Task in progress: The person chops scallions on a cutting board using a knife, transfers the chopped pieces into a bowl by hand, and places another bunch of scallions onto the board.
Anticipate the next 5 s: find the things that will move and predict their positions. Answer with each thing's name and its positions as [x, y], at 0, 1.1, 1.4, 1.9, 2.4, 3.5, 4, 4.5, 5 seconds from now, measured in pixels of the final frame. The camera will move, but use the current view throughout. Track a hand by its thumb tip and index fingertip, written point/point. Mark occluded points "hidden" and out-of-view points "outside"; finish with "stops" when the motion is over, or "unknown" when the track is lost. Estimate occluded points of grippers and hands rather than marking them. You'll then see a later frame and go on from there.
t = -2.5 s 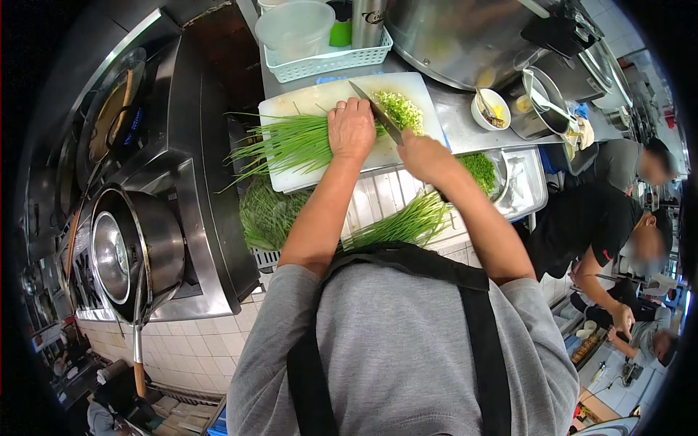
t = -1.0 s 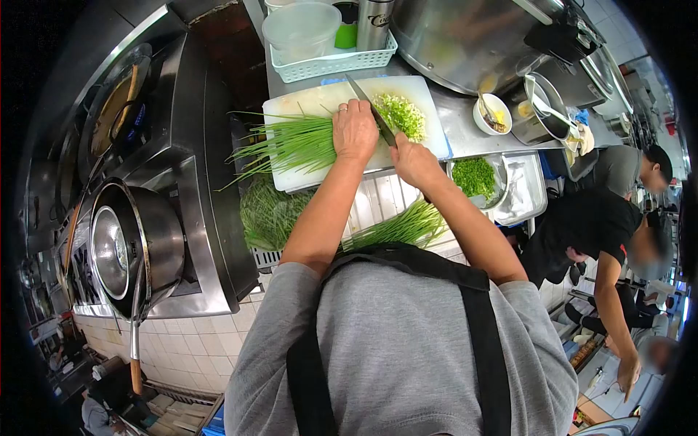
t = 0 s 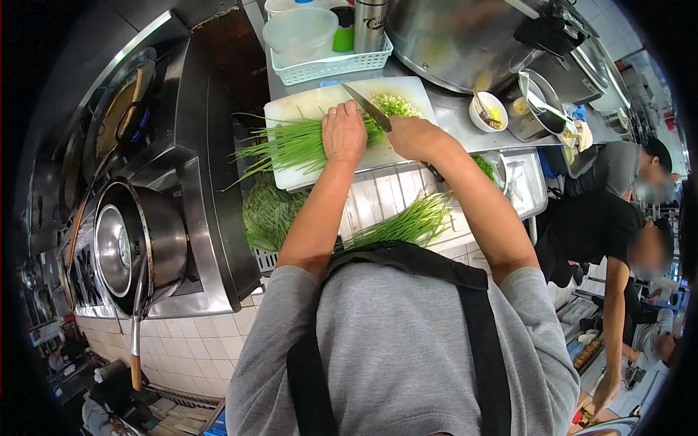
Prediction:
kitchen knife with black handle: [384, 122] [383, 136] [380, 127] [382, 133] [383, 136] [401, 130] [400, 131] [386, 127] [397, 130]
left hand: [359, 112]/[355, 112] [358, 115]/[354, 116] [356, 116]/[353, 115] [355, 118]/[353, 116] [355, 118]/[353, 116] [364, 159]/[349, 107] [365, 137]/[353, 104] [363, 143]/[349, 103] [380, 145]/[381, 140]
right hand: [395, 138]/[401, 137] [390, 152]/[400, 149] [390, 141]/[396, 140] [392, 144]/[399, 143] [391, 148]/[399, 148] [407, 147]/[414, 144] [406, 147]/[414, 144] [392, 144]/[400, 140] [401, 147]/[409, 145]

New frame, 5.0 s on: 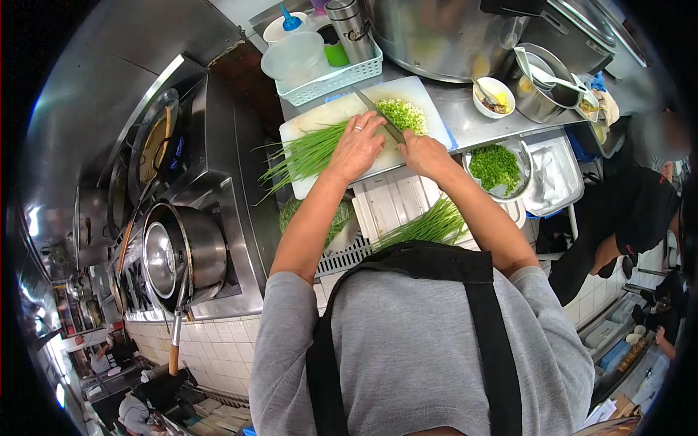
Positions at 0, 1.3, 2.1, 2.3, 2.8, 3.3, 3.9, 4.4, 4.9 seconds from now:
kitchen knife with black handle: [395, 132] [378, 129] stops
left hand: [380, 148]/[380, 144] [370, 139]/[354, 115] [352, 147]/[355, 145] [360, 152]/[361, 149] [354, 125]/[355, 121] [348, 123]/[347, 120] [357, 119]/[355, 120] stops
right hand: [401, 147]/[410, 144] [384, 148]/[396, 145] [387, 147]/[397, 144] [387, 147]/[397, 145] [388, 147]/[397, 145] [389, 147]/[397, 144] [391, 135]/[396, 132] [389, 144]/[394, 141] [386, 144]/[395, 140]

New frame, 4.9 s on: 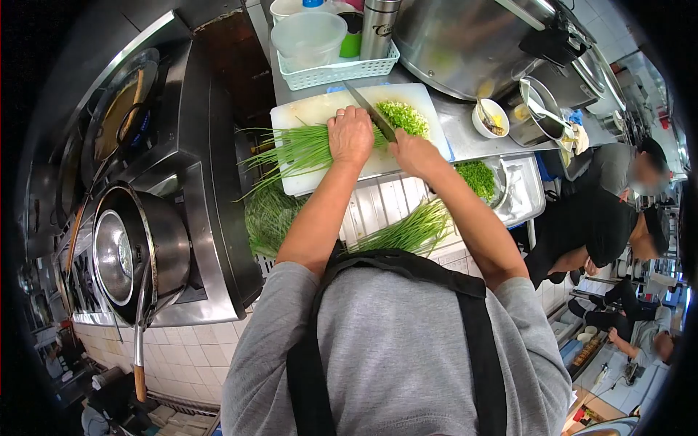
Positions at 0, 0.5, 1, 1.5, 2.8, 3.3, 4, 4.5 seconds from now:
kitchen knife with black handle: [386, 129] [390, 131] [391, 138] [388, 141] [377, 139] stops
left hand: [367, 117]/[363, 120] [366, 117]/[362, 118] [361, 120]/[360, 119] [361, 120]/[360, 118] [355, 121]/[351, 120] [354, 121]/[351, 121] stops
right hand: [394, 147]/[401, 145] [396, 146]/[404, 141] [399, 152]/[405, 152] [397, 158]/[404, 156] [386, 159]/[394, 157] [384, 160]/[391, 157] [388, 151]/[395, 150] [383, 158]/[393, 158]

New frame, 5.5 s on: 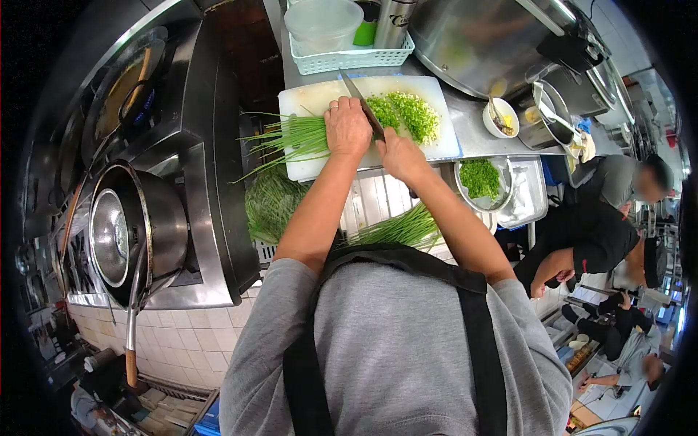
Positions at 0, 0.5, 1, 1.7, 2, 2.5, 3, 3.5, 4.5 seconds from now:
kitchen knife with black handle: [375, 125] [409, 127] [399, 125] [404, 132] [397, 122] [402, 132] [397, 135] [430, 123] [452, 147]
bunch of scallions: [316, 133] [336, 129] [332, 131] [331, 130] [331, 131] [330, 130] [331, 131] [333, 130] [341, 135]
left hand: [358, 113]/[356, 110] [382, 106]/[379, 103] [375, 107]/[370, 107] [375, 109]/[371, 108] [374, 109]/[372, 108] [371, 112]/[370, 109] [371, 112]/[369, 108] [378, 103]/[375, 101] [381, 107]/[379, 104]
right hand: [378, 143]/[389, 142] [416, 143]/[422, 143] [406, 142]/[412, 139] [413, 148]/[419, 147] [403, 136]/[410, 134] [409, 150]/[417, 150] [406, 150]/[412, 149] [434, 140]/[437, 141] [456, 169]/[460, 169]

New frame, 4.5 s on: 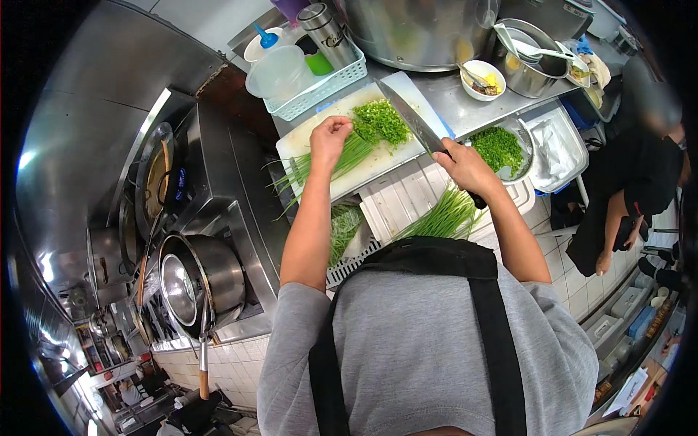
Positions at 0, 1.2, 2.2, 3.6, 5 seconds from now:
kitchen knife with black handle: [425, 135] [408, 143] [385, 134] [372, 131] [372, 141]
left hand: [351, 125]/[350, 123] [350, 143]/[343, 132] [368, 145]/[355, 125] [354, 126]/[352, 126] [351, 129]/[350, 127]
right hand: [435, 155]/[445, 152] [419, 161]/[429, 158] [395, 149]/[405, 144] [389, 142]/[393, 140] [388, 154]/[393, 150]

